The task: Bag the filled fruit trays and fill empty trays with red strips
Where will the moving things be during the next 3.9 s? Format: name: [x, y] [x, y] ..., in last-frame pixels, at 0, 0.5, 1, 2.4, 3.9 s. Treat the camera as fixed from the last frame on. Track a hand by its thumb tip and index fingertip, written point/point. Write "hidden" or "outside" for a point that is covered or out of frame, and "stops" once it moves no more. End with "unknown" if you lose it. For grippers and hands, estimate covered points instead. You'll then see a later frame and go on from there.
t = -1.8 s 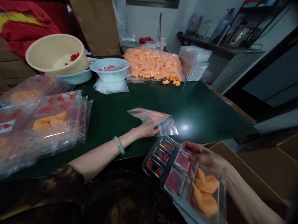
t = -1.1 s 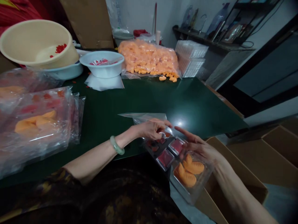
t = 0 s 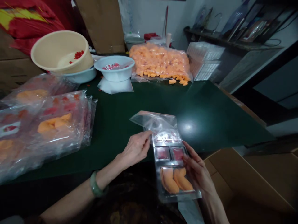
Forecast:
filled clear fruit tray: [173, 163] [147, 149] [147, 151] [146, 126] [64, 107]
clear plastic bag: [157, 124] [144, 123] [144, 123] [144, 118] [22, 110]
left hand: [149, 140]/[155, 138] [128, 139]/[138, 134] [128, 141]/[138, 136] [129, 136]/[139, 128] [13, 129]/[32, 110]
right hand: [184, 154]/[183, 142] [153, 146]/[149, 139] [166, 90]/[168, 84] [151, 144]/[151, 136] [96, 159]/[84, 162]

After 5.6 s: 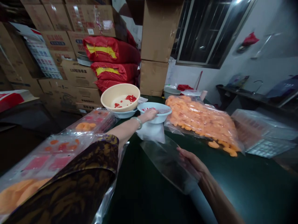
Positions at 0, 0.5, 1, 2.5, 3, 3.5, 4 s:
spare clear plastic bag: [170, 163] [159, 144] [152, 132] hidden hidden hidden hidden
stack of bagged fruit trays: [54, 180] [54, 180] [54, 180] [91, 179] [137, 196] [196, 223] outside
left hand: [159, 117]/[158, 114] [157, 106]/[157, 106] [149, 124]/[154, 118] outside [121, 210]/[124, 208] [144, 202]/[132, 172] unknown

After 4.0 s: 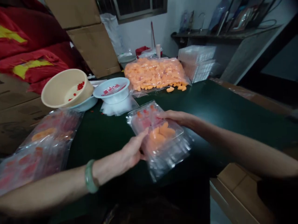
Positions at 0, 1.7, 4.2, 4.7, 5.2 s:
stack of bagged fruit trays: [158, 136] [180, 114] hidden hidden hidden
stack of bagged fruit trays: [28, 165] [28, 165] [28, 165] [28, 165] [90, 164]
right hand: [156, 116]/[155, 122] [175, 168]/[228, 121] unknown

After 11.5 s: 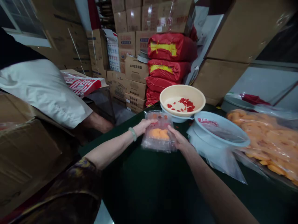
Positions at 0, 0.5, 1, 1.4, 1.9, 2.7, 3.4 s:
stack of bagged fruit trays: [158, 132] outside outside outside outside outside outside
left hand: [160, 121]/[158, 121] outside outside/[247, 207] outside/[268, 209] outside/[248, 223] outside/[269, 194] outside
right hand: [169, 126]/[164, 130] [266, 222]/[238, 198] unknown

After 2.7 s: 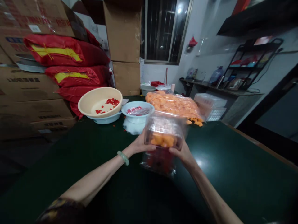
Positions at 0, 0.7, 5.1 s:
stack of bagged fruit trays: [162, 142] [172, 146] hidden
left hand: [154, 155]/[156, 135] [168, 153]/[164, 133] [138, 130]/[145, 125]
right hand: [169, 156]/[176, 131] [180, 146]/[181, 129] [268, 160]/[267, 151]

